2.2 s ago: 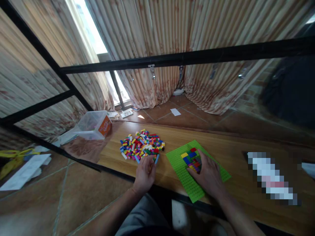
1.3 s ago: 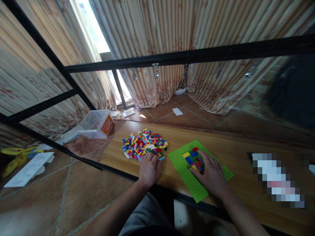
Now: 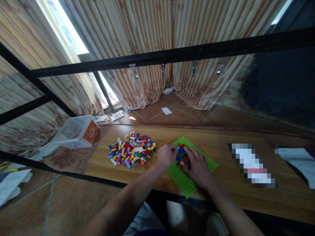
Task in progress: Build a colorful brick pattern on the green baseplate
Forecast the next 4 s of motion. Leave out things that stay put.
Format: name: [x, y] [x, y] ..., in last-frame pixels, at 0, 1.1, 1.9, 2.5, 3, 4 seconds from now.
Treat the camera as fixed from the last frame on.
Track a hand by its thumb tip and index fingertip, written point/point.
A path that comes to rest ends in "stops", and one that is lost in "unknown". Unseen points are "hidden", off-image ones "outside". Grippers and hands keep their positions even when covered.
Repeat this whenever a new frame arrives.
left hand: [176, 151]/[178, 151] [177, 148]/[179, 152] [176, 149]/[177, 151] [177, 149]/[177, 153] [140, 154]/[143, 155] [132, 155]/[136, 152]

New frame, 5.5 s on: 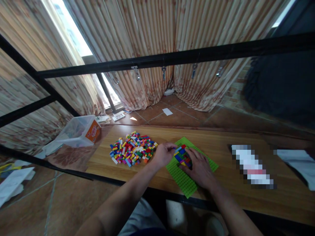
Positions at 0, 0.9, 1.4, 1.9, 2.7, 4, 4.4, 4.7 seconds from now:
left hand: [174, 150]/[179, 149] [181, 148]/[186, 148] [182, 149]/[183, 152] stops

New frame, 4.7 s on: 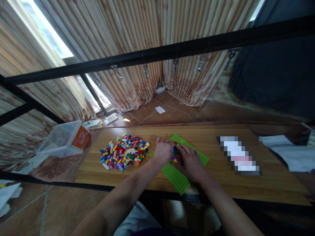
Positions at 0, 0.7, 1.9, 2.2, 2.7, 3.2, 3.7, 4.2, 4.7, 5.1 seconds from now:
small green brick: hidden hidden hidden hidden hidden hidden [142, 147] [137, 171] [146, 175] [144, 174]
left hand: [173, 147]/[174, 150] [172, 146]/[174, 148] [173, 145]/[174, 148] [173, 147]/[174, 150] [144, 152]/[148, 153] [130, 164]/[134, 163] [130, 165]/[133, 165] [134, 173]/[138, 169] [143, 177]/[148, 178] [141, 178]/[145, 179]
right hand: [174, 162]/[176, 147] [174, 162]/[176, 146] [174, 162]/[176, 146] [174, 162]/[177, 147] [174, 162]/[177, 146] [157, 158]/[157, 150] [142, 146]/[143, 146] [136, 173]/[138, 173] [147, 175]/[147, 173] [145, 175]/[146, 173]

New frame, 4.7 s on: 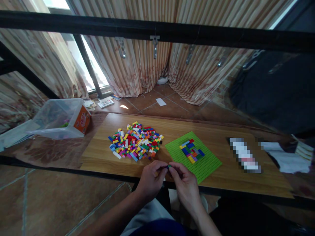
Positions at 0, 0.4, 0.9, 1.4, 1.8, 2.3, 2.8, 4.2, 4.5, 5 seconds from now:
small green brick: [168, 167] [162, 166] [158, 150] hidden hidden hidden hidden hidden hidden hidden
small red brick: hidden hidden hidden [157, 148] [153, 154] [155, 148] [165, 148] [189, 142] stops
left hand: [166, 169]/[170, 170] [159, 169]/[163, 171] [145, 162]/[146, 162] [147, 162]/[148, 162] [152, 156]/[155, 157] [148, 157]/[152, 156] stops
right hand: [170, 168]/[168, 165] [164, 167]/[162, 165] [160, 152]/[158, 148] [158, 148]/[156, 148] [153, 159]/[151, 157] [158, 150]/[154, 150] [166, 148]/[164, 149] [190, 142]/[189, 143] stops

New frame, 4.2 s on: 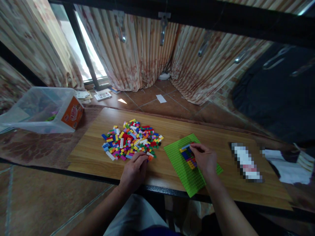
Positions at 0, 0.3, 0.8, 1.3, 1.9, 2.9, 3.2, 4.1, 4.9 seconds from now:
small red brick: [190, 146] [190, 145] [190, 144] [196, 143] [197, 146] [201, 146] [200, 147] [194, 146] [195, 146]
left hand: [147, 160]/[150, 159] [146, 160]/[150, 159] [147, 160]/[150, 159] [171, 158]/[175, 151] [185, 149]/[189, 148] [191, 153]/[192, 151] stops
right hand: [191, 146]/[190, 146] [191, 146]/[190, 145] [191, 146]/[190, 145] [197, 145]/[196, 142] [202, 150]/[196, 145] [206, 151]/[200, 146] [205, 148]/[199, 145] [195, 148]/[194, 144] [195, 146]/[196, 143]

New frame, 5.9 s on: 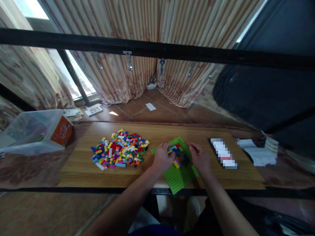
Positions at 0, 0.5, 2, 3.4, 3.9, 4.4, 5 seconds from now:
left hand: [172, 153]/[174, 145] [166, 179]/[166, 166] [137, 159]/[142, 154] unknown
right hand: [191, 147]/[188, 145] [194, 162]/[191, 158] [192, 159]/[191, 157] [192, 158]/[191, 157] unknown

